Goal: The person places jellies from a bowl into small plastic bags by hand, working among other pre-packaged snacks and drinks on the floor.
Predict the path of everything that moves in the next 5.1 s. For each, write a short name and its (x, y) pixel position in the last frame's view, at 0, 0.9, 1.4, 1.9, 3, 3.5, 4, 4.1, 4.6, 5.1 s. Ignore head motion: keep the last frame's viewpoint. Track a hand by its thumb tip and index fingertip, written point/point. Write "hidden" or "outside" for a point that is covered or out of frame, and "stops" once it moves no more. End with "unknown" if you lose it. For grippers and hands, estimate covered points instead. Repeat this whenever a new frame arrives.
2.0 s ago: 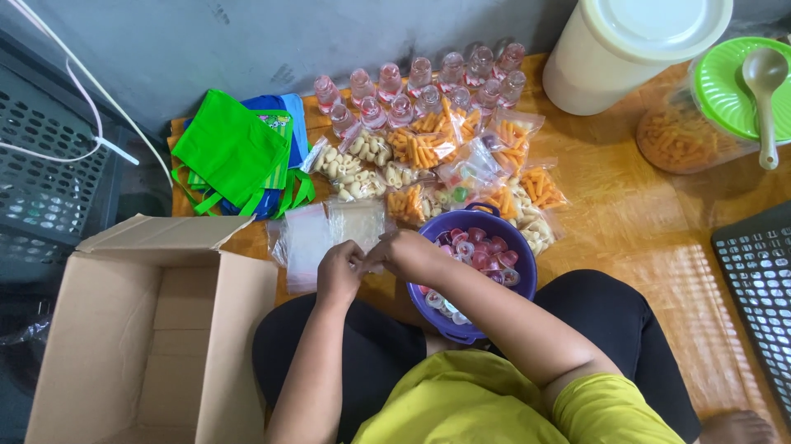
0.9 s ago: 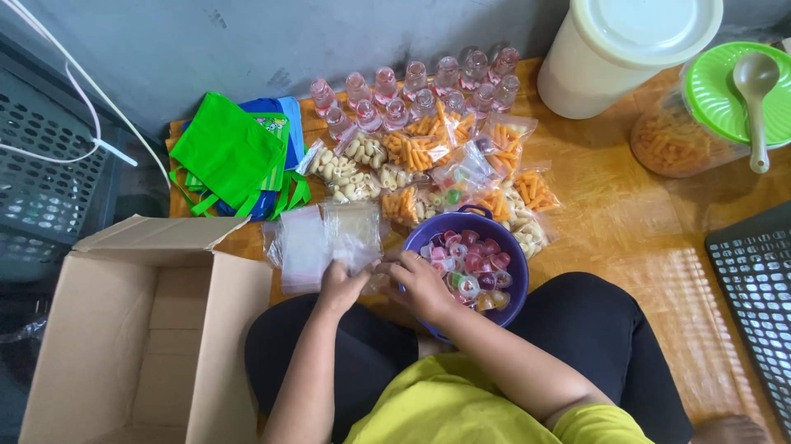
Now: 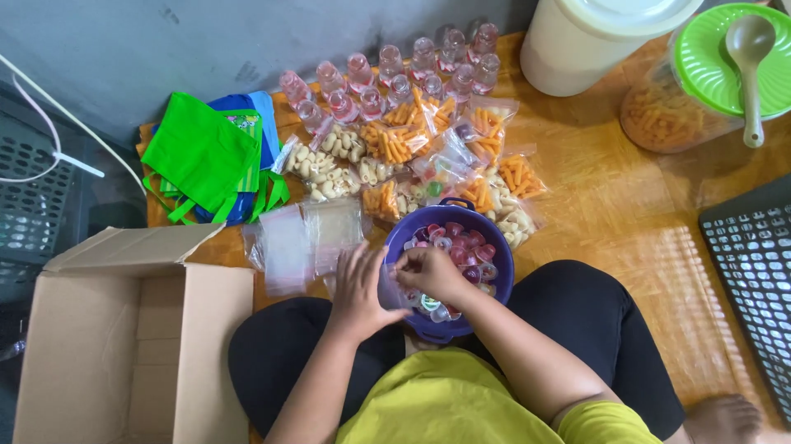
small clear zip bag: (392, 284) (374, 274) (381, 274) (380, 277) (381, 284) (378, 286) (383, 301) (381, 306) (381, 301) (383, 284)
red jelly cup: hidden (416, 254) (384, 273) (375, 281) hidden hidden hidden hidden hidden hidden
green jelly cup: (430, 300) (430, 300) (430, 300) (430, 300) (376, 289) (373, 289) hidden hidden hidden hidden
purple jelly cup: hidden hidden hidden hidden hidden (426, 272) (385, 283) (383, 291) hidden hidden
left hand: (407, 314)/(387, 247) (383, 290)/(370, 248) (388, 293)/(378, 256) (396, 295)/(380, 260) (409, 302)/(393, 262) (401, 292)/(386, 259) (405, 310)/(395, 273) (401, 310)/(397, 279) (394, 291)/(388, 282) (391, 276)/(383, 266)
right hand: (396, 278)/(395, 273) (418, 255)/(413, 249) (419, 251)/(415, 237) (402, 254)/(407, 232) (404, 279)/(395, 272) (427, 284)/(426, 273) (395, 333)/(390, 303) (399, 314)/(397, 305) (401, 282)/(395, 285) (402, 271)/(402, 262)

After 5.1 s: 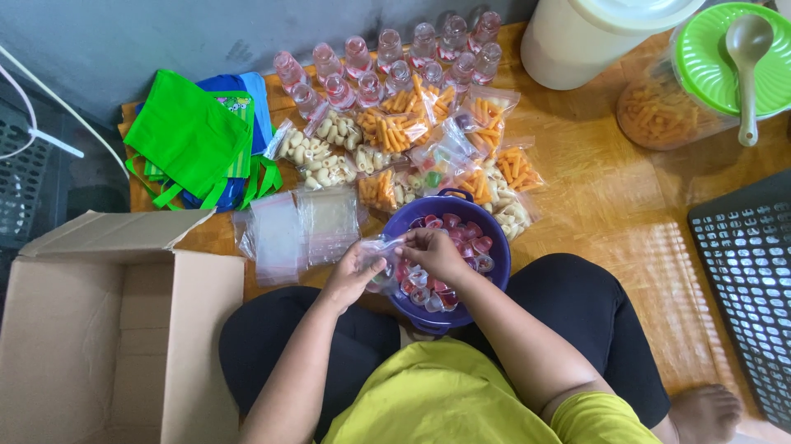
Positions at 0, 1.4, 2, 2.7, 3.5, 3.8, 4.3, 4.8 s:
small clear zip bag: (381, 265) (389, 269) (359, 243) (359, 237) (444, 185) (479, 144) stops
small clear zip bag: hidden hidden hidden hidden hidden hidden (287, 219) (341, 238)
zip bag filled with jellies: (440, 160) (440, 160) (451, 149) (505, 142) (521, 150) stops
green jelly cup: hidden hidden (360, 240) (363, 229) (445, 178) hidden hidden hidden
left hand: (389, 258)/(381, 249) (389, 256)/(388, 254) (346, 232)/(347, 229) (345, 224)/(345, 219) (326, 219)/(325, 211) (300, 240)/(279, 230) (285, 235)/(283, 226) (341, 235)/(346, 227)
right hand: (400, 253)/(400, 244) (397, 254)/(397, 250) (458, 169)/(469, 137) (523, 140)/(527, 141) (465, 183)/(459, 175) (647, 240)/(592, 242) (600, 345)/(586, 305) (484, 272)/(484, 227)

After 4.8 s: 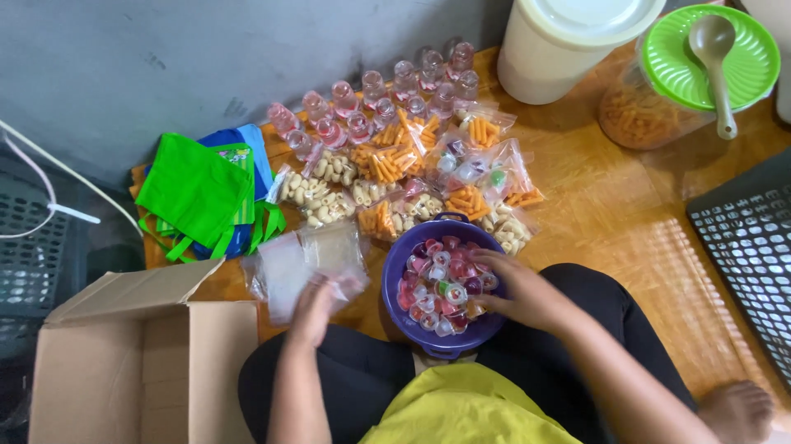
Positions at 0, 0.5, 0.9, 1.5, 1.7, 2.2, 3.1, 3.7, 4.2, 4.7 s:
small clear zip bag: (336, 284) (351, 286) (356, 281) (387, 305) (379, 308) (357, 310) (371, 312) (385, 307) (382, 307) (383, 313)
green jelly cup: (444, 289) (444, 289) (444, 289) (444, 289) (444, 289) (444, 289) (444, 289) (444, 289) (444, 289) (378, 308)
left hand: (336, 282)/(340, 272) (351, 292)/(347, 283) (361, 286)/(325, 277) (402, 312)/(389, 290) (402, 317)/(378, 281) (358, 296)/(364, 279) (376, 303)/(372, 282) (403, 320)/(390, 288) stops
right hand: (475, 304)/(470, 260) (381, 304)/(381, 299) (387, 289)/(391, 293) (398, 300)/(410, 299) (399, 291)/(396, 279) (403, 317)/(402, 308) (416, 329)/(417, 316) (398, 283)/(396, 279) (436, 282)/(440, 283) (417, 262)/(410, 256)

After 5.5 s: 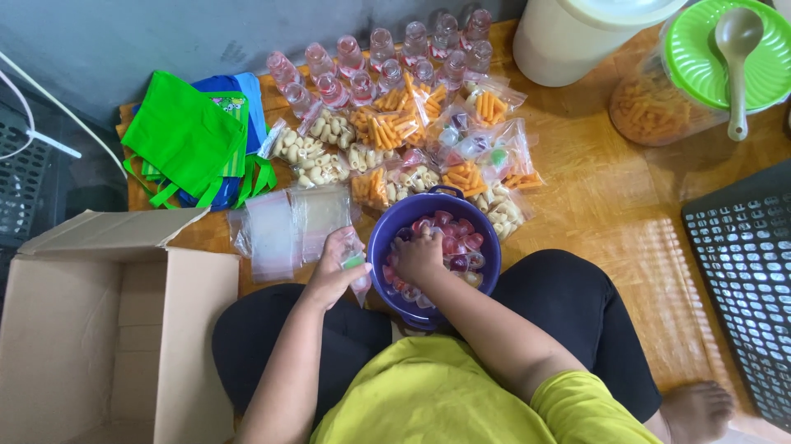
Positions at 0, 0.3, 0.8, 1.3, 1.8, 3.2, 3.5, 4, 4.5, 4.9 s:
small clear zip bag: (355, 264) (356, 264) (369, 281) (375, 271) (373, 269) (375, 270) (365, 267) (461, 143) stops
green jelly cup: (353, 261) (360, 259) (365, 267) (370, 275) (375, 283) (379, 280) (369, 271) (452, 161) stops
purple jelly cup: hidden (397, 238) (369, 265) (372, 271) hidden hidden hidden (453, 146) stops
left hand: (372, 267)/(351, 231) (359, 257)/(353, 238) (380, 286)/(382, 260) (395, 290)/(381, 255) (386, 272)/(377, 253) (373, 256)/(370, 256) (356, 252)/(352, 258) (272, 241)/(262, 232) (277, 253)/(263, 251) (273, 252)/(270, 248)
right hand: (396, 256)/(400, 244) (393, 247)/(394, 241) (379, 279)/(380, 267) (390, 271)/(387, 262) (392, 264)/(391, 258) (378, 260)/(383, 256) (377, 263)/(399, 261) (508, 162)/(520, 148) (421, 213)/(415, 198) (410, 218)/(402, 207)

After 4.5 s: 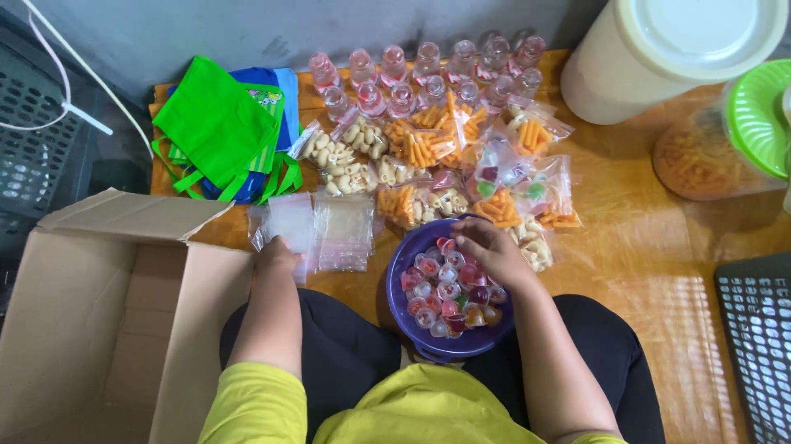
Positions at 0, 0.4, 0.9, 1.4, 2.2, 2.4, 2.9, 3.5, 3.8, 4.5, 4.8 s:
small clear zip bag: (292, 226) (294, 225) (299, 232) (367, 279) (371, 274) (377, 266) (396, 279) (388, 279) (391, 282) stops
pale pink jelly cup: hidden hidden hidden hidden hidden hidden hidden (420, 282) (395, 285) hidden hidden
clear jelly cup: hidden hidden hidden hidden hidden hidden hidden hidden hidden (432, 252) (392, 287)
left hand: (300, 255)/(286, 250) (297, 254)/(294, 249) (320, 243)/(317, 244) (369, 301)/(371, 277) (354, 257)/(347, 279) (358, 262)/(347, 273) (400, 292)/(395, 252) (396, 298)/(391, 262) (397, 305)/(393, 269) (406, 304)/(398, 274) (407, 300)/(401, 273)
right hand: (459, 244)/(454, 227) (445, 247)/(439, 233) (410, 266)/(408, 235) (391, 298)/(393, 279) (396, 278)/(396, 287) (406, 276)/(411, 266) (404, 284)/(398, 289) (415, 292)/(416, 278) (404, 283)/(404, 284) (439, 264)/(437, 245) (438, 257)/(433, 249)

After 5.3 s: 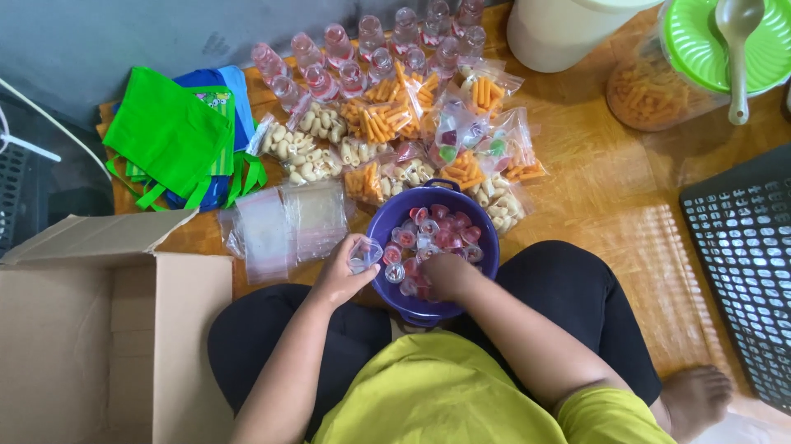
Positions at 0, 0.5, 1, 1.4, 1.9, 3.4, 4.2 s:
small clear zip bag: (363, 255) (373, 261) (357, 264) (366, 276) (374, 287) (377, 266) (385, 271)
orange jelly cup: hidden hidden hidden (407, 238) (378, 269) (379, 269) hidden
left hand: (378, 269)/(369, 244) (384, 281)/(377, 246) (365, 263)/(363, 233) (371, 282)/(380, 245) (387, 294)/(389, 251) (363, 248)/(365, 247) (376, 256)/(378, 255)
right hand: (432, 295)/(429, 283) (407, 237)/(396, 230) (422, 293)/(424, 281) (422, 241)/(415, 229) (386, 280)/(382, 273) (395, 255)/(395, 250) (386, 257)/(388, 252)

